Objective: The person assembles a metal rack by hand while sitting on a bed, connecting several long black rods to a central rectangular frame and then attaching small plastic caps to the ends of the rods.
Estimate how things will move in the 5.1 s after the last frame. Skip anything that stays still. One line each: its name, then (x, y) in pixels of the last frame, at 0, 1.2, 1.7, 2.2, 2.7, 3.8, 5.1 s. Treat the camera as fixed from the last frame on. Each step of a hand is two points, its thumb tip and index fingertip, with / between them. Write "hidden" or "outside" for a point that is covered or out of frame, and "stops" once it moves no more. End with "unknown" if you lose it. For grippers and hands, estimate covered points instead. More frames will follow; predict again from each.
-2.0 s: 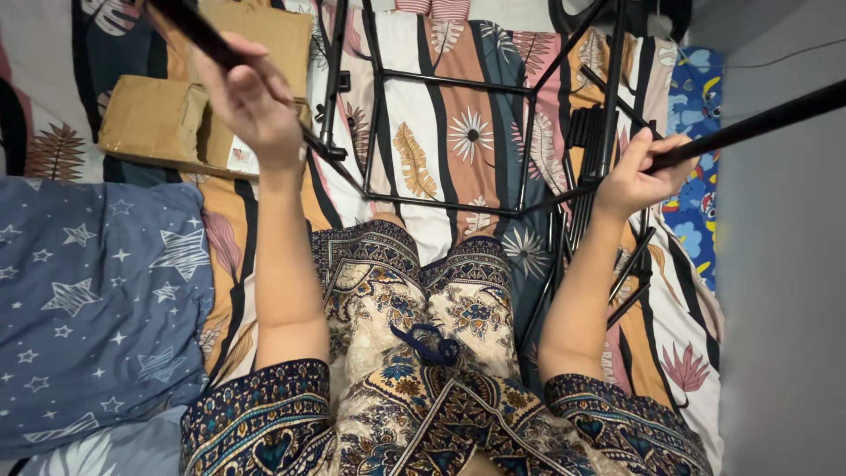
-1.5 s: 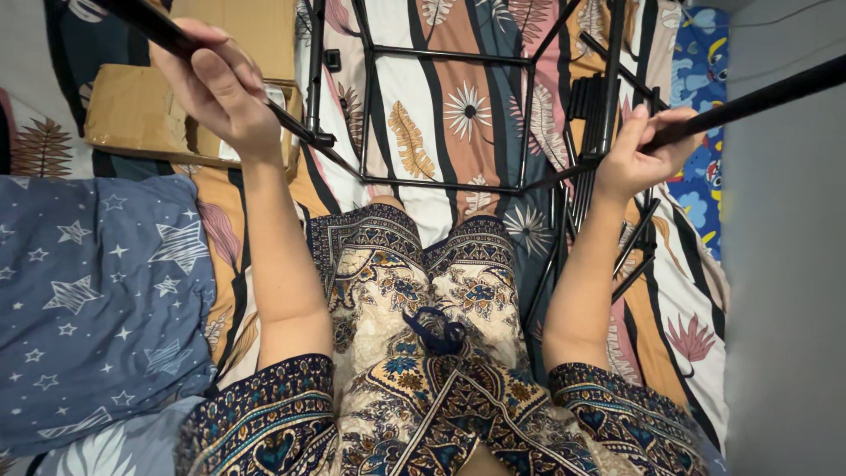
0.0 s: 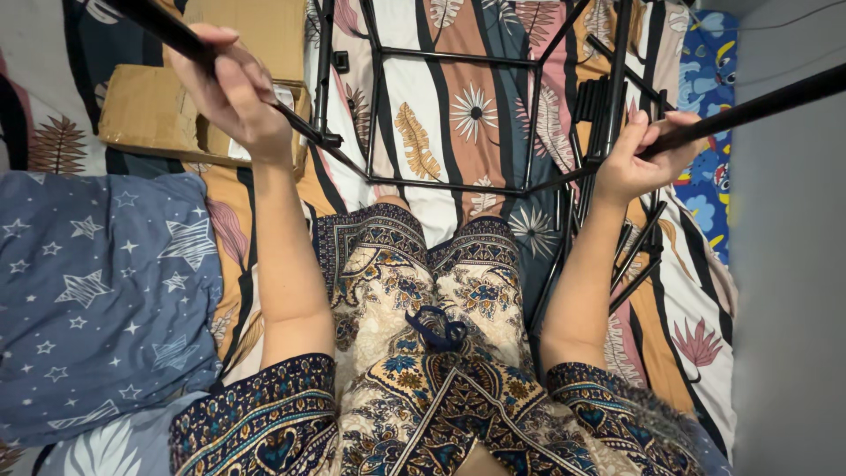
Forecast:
black metal rack frame: (452, 116) (473, 114) (461, 131) stops
white instruction sheet: (242, 143) (242, 143) (242, 143) (242, 137) (290, 226) (225, 297) (179, 308)
left hand: (229, 59)/(225, 37) (309, 137)/(287, 124) (319, 159)/(298, 154) (255, 188)/(233, 186) (287, 276)/(263, 244) (248, 250)/(282, 257) (215, 290)/(170, 286)
right hand: (643, 113)/(671, 115) (537, 168)/(597, 160) (514, 190)/(540, 171) (369, 221)/(364, 198) (321, 211)/(315, 189) (328, 286)/(335, 282) (338, 257)/(335, 250)

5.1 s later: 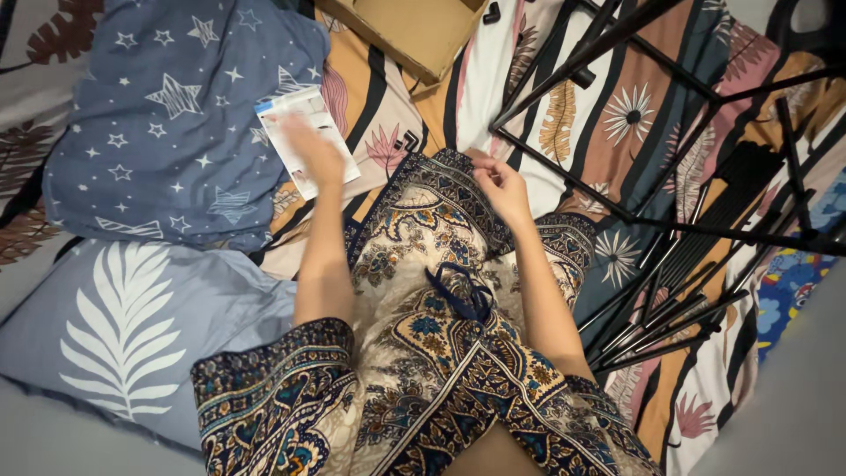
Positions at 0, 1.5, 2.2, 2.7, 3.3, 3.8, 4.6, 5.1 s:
open cardboard box: (410, 26) (410, 26) (376, 18) (369, 74) (401, 46) stops
white instruction sheet: (307, 139) (347, 99) stops
black plastic elbow connector: (410, 139) (415, 11) (368, 92) stops
left hand: (334, 139)/(301, 113) (425, 72)/(413, 34) (329, 126)/(328, 123) (299, 132)/(294, 127) (308, 95)/(285, 26) (330, 104)/(294, 37) (327, 98)/(306, 55) (317, 84)/(304, 57)
right hand: (478, 173)/(476, 165) (470, 171)/(471, 167) (478, 179)/(477, 172) (476, 180)/(475, 173) outside outside outside outside

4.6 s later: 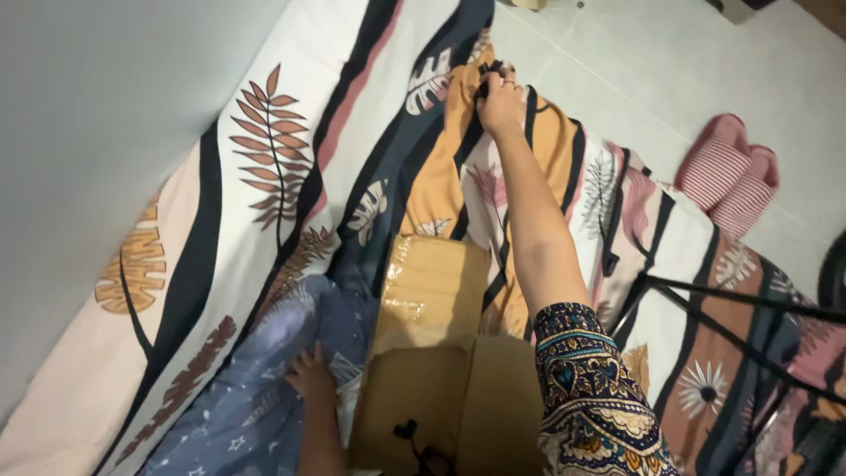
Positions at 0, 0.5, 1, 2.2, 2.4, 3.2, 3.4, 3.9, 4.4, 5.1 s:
open cardboard box: (430, 370) (430, 370) (430, 370) (388, 365) (396, 344) (334, 266) (357, 282) (416, 277) (422, 269) (422, 269)
small black plastic connectors: (490, 75) (478, 96) (422, 271) (431, 325) stops
left hand: (331, 388)/(314, 341) (322, 373)/(312, 343) (325, 358)/(306, 340) (301, 421)/(291, 403) (305, 392)/(295, 372) (304, 268)/(300, 251) (312, 292)/(315, 269) (387, 338)/(351, 313) outside outside
right hand: (479, 98)/(483, 79) (467, 102)/(476, 85) (415, 286)/(420, 273) (449, 445)/(470, 406) (485, 425)/(505, 398) (521, 446)/(525, 431) (540, 473)/(545, 459) outside outside outside

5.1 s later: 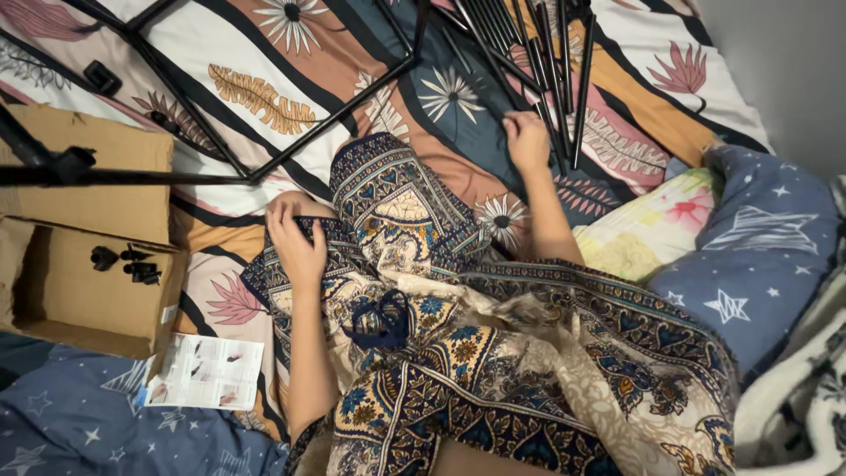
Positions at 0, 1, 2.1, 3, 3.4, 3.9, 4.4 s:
black metal rod: hidden outside (370, 250) (261, 274) (150, 301) (215, 306) (476, 190)
black plastic tee connector: hidden (647, 49) (513, 183) (535, 66) (344, 161) hidden hidden
left hand: (315, 223)/(289, 204) (338, 196)/(317, 172) (375, 255)/(353, 240) (258, 311)/(273, 321) (172, 315)/(146, 308) (207, 295)/(167, 297) (291, 287)/(251, 278)
right hand: (508, 119)/(511, 113) (634, 49)/(650, 35) (485, 167)/(493, 170) (601, 50)/(552, 60) (337, 131)/(341, 142) (342, 225)/(346, 235) (390, 218)/(393, 216)

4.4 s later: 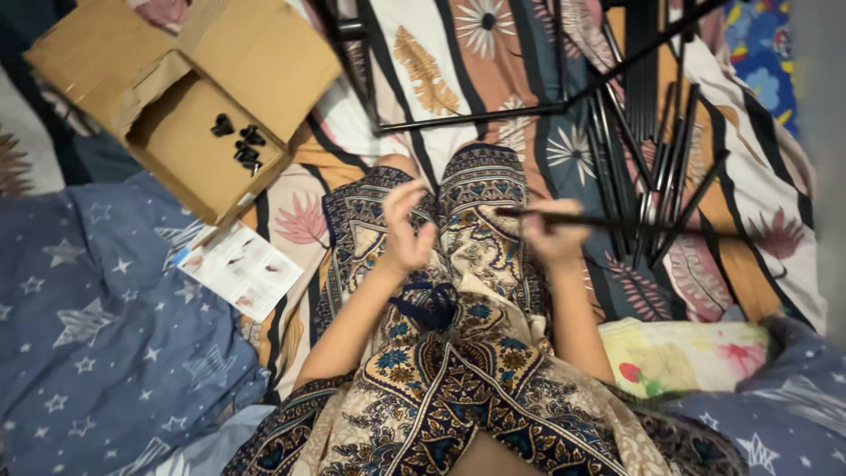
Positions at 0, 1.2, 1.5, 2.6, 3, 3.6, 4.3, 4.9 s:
black metal rack frame: (469, 53) (469, 53) (469, 53) outside outside outside outside outside
black plastic tee connector: hidden (450, 96) (394, 7) outside outside outside outside (430, 46)
left hand: (427, 222)/(411, 194) (418, 126)/(410, 76) (405, 52)/outside (264, 8)/outside outside (266, 45)/(257, 23) (246, 94)/(258, 47) (325, 68)/(332, 69)
right hand: (528, 212)/(530, 212) (452, 123)/(468, 72) (404, 40)/(399, 2) outside outside outside outside (415, 58)/(417, 46)

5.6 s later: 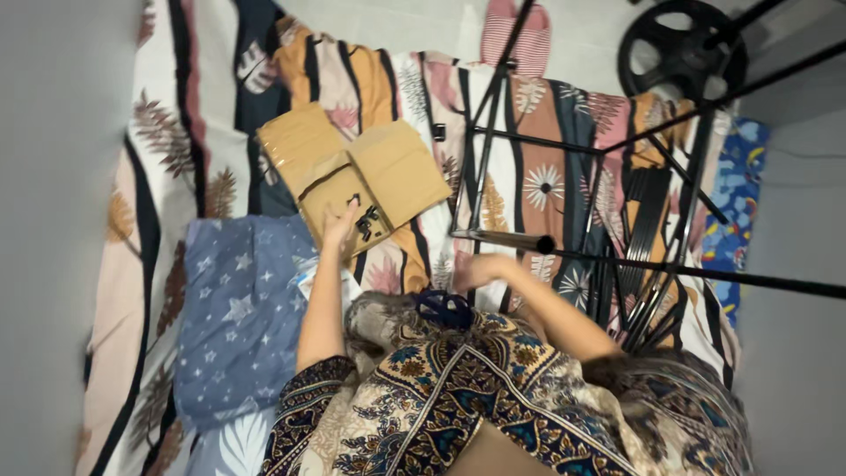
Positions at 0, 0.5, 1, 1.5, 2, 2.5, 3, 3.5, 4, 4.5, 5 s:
black metal rack frame: (542, 185) (566, 184) (569, 183) (564, 183) (555, 186) (602, 193) (610, 206) (615, 200) (590, 202) (583, 194) (584, 204)
left hand: (359, 194)/(336, 192) (491, 130)/(480, 103) (486, 135)/(476, 108) (486, 141)/(477, 115) (481, 118)/(473, 100) (471, 235)/(476, 190) (452, 223)/(455, 218) (477, 207)/(479, 204) (484, 216)/(484, 211) (456, 185)/(473, 173) (461, 184)/(468, 204)
right hand: (460, 283)/(467, 277) outside outside outside/(530, 14) (540, 116)/(556, 89) (833, 303)/outside (839, 280)/(786, 269) outside/(805, 276) (832, 292)/(793, 276) (523, 239)/(561, 185) (479, 205)/(496, 227)

